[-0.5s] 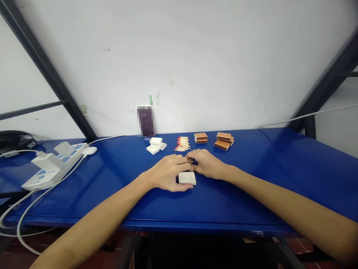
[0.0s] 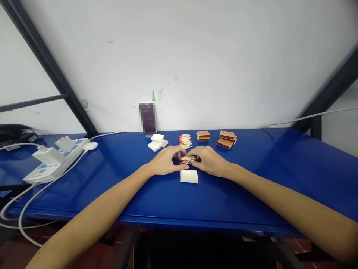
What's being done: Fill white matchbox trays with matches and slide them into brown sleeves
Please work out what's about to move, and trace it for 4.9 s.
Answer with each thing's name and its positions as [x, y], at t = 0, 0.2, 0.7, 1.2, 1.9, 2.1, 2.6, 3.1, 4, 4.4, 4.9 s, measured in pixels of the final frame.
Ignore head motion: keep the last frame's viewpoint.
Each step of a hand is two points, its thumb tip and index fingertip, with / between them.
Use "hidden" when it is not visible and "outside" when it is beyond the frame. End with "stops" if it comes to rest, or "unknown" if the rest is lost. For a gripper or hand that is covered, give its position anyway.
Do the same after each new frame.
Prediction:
bunch of red-tipped matches: [187, 159] [187, 159] [190, 156] [191, 157] [190, 170] [190, 172] [189, 174] [190, 173] [190, 174] [187, 174] [187, 173]
left hand: [189, 168]/[186, 155] [190, 168]/[186, 158] [186, 156]/[186, 153] [184, 153]/[186, 154] [184, 162]/[183, 165] [183, 166]/[181, 171] [183, 165]/[181, 168] [180, 182]/[175, 180] [184, 181]/[181, 178] [185, 178]/[183, 176] [186, 174]/[184, 173]
right hand: [190, 160]/[185, 160] [190, 160]/[185, 162] [192, 157]/[187, 157] [191, 159]/[188, 160] [191, 173]/[189, 173] [190, 175]/[189, 177] [194, 174]/[189, 173] [198, 181]/[192, 176] [194, 180]/[201, 180] [190, 176]/[199, 181] [193, 176]/[194, 178]

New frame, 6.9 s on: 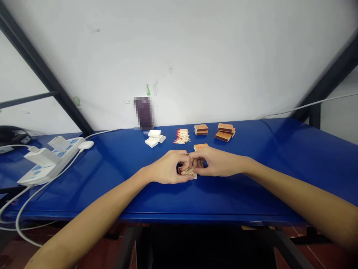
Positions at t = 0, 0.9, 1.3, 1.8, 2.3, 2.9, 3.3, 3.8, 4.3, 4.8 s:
left hand: [195, 179]/[181, 172] [192, 183]/[180, 172] [192, 184]/[180, 172] [193, 185]/[181, 173] [194, 185]/[184, 172] [194, 185]/[187, 168] [195, 186]/[187, 168] [195, 184]/[181, 171] [195, 188]/[182, 170] [177, 161]/[178, 158]
right hand: [194, 173]/[192, 173] [187, 177]/[191, 175] [189, 172]/[190, 173] [188, 178]/[191, 173] [189, 178]/[193, 177] [197, 168]/[202, 171] [197, 170]/[199, 173] [197, 168]/[189, 172] [196, 157]/[191, 159] [191, 159]/[184, 157]

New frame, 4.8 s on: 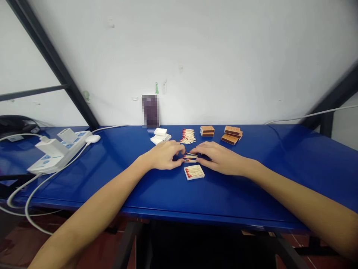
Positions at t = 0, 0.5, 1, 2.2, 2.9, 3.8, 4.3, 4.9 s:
few red-tipped matches: [190, 158] [189, 158] [191, 154] [193, 157] [192, 157] [190, 157] [196, 161] [197, 169]
left hand: [182, 160]/[182, 157] [180, 158]/[180, 161] [183, 147]/[181, 151] [190, 161]/[189, 153] [188, 160]/[186, 161] [186, 160]/[184, 160] [192, 165]/[186, 165] [186, 152]/[177, 161]
right hand: [196, 159]/[189, 157] [194, 160]/[191, 160] [193, 155]/[189, 150] [198, 158]/[193, 156] [191, 158]/[190, 160] [191, 157]/[190, 160] [196, 164]/[195, 166] [198, 170]/[195, 172]

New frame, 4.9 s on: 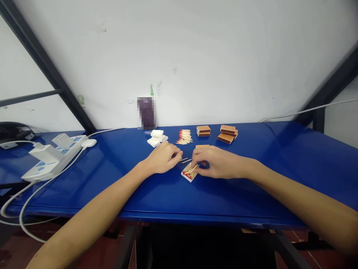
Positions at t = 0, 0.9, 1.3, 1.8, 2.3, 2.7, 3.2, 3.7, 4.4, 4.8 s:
white matchbox tray: [190, 173] [193, 174] [191, 172] [189, 170] [189, 170] [189, 170] [189, 170] [191, 170] [190, 170] [190, 166]
bunch of red-tipped matches: [190, 173] [192, 173] [191, 171] [189, 169] [189, 169] [189, 169] [189, 169] [191, 169] [190, 169] [190, 165]
left hand: [183, 153]/[174, 162] [176, 167]/[176, 168] [175, 165]/[178, 164] [173, 165]/[174, 161] [178, 159]/[176, 157] [180, 161]/[186, 159] [182, 159]/[185, 160] [183, 160]/[184, 164] [184, 160]/[185, 165] [183, 169]/[179, 166]
right hand: [195, 171]/[192, 172] [196, 171]/[195, 173] [197, 169]/[196, 172] [198, 170]/[199, 172] [204, 165]/[205, 167] [203, 166]/[206, 168] [199, 166]/[202, 168] [199, 167]/[200, 170] [195, 166]/[197, 168] [193, 173]/[188, 166]

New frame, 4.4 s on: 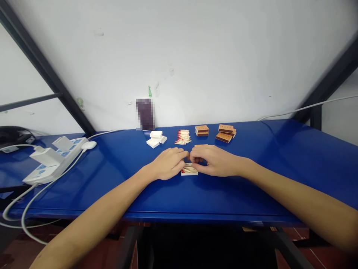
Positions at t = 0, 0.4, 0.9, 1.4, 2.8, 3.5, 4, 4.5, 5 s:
white matchbox tray: [190, 170] [189, 166] [190, 164] [184, 157] hidden hidden hidden hidden hidden
bunch of red-tipped matches: [190, 169] [189, 165] [190, 163] [184, 157] hidden hidden hidden hidden hidden
brown matchbox sleeve: [201, 147] [201, 147] [201, 147] [197, 154] [209, 115] [203, 125] stops
white matchbox tray: [156, 134] [156, 134] [156, 134] [156, 134] [157, 134] [158, 130] [188, 165] stops
brown matchbox sleeve: [226, 129] [226, 129] [226, 129] [226, 129] [226, 129] [226, 129] [225, 128] [209, 157] [210, 160]
left hand: [183, 160]/[184, 165] [182, 169]/[178, 166] [185, 170]/[180, 163] [181, 162]/[176, 159] [160, 136]/[161, 127] [156, 134]/[157, 126] [184, 161]/[189, 151] [179, 152]/[183, 148] [185, 169]/[187, 162]
right hand: [194, 165]/[196, 167] [192, 172]/[187, 166] [203, 149]/[199, 142] [200, 159]/[192, 149] [206, 118]/[203, 111] [218, 128]/[215, 119] [220, 128]/[218, 123] [210, 164]/[198, 154] [186, 140]/[182, 144]

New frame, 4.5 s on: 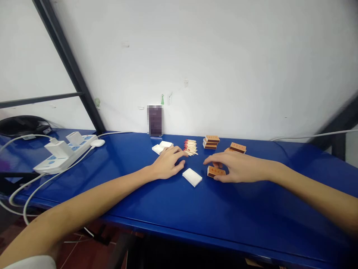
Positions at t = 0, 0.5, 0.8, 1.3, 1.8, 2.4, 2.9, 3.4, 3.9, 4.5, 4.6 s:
left hand: [184, 162]/[188, 158] [188, 180]/[191, 173] [186, 163]/[185, 162] [188, 173]/[188, 161] [186, 180]/[195, 166] [180, 159]/[179, 151] [183, 156]/[181, 150] [183, 158]/[184, 149] [183, 159]/[183, 152] stops
right hand: [215, 179]/[203, 167] [192, 151]/[188, 154] [193, 157]/[189, 158] [196, 155]/[197, 160] [195, 152]/[192, 156] [196, 156]/[186, 156] [196, 156]/[189, 156] [196, 157]/[190, 159] [194, 157]/[191, 160] [194, 159]/[191, 158] [193, 159]/[190, 157]

